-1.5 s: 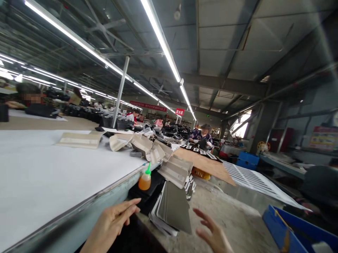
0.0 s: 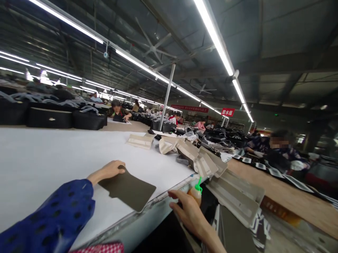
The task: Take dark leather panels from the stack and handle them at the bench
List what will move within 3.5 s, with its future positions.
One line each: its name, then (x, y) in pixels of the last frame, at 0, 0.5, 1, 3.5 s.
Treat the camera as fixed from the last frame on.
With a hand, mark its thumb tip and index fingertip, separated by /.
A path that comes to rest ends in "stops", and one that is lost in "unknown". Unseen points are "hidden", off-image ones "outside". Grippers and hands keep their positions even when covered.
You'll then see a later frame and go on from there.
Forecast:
dark leather panel: (128, 188) (134, 185) (129, 177) (118, 176)
left hand: (131, 167)/(128, 168) (127, 167)/(127, 168) (121, 169)/(129, 168) (124, 168)/(127, 168)
right hand: (172, 202)/(167, 192) (151, 161)/(153, 159) (156, 150)/(160, 148) (136, 132)/(138, 132)

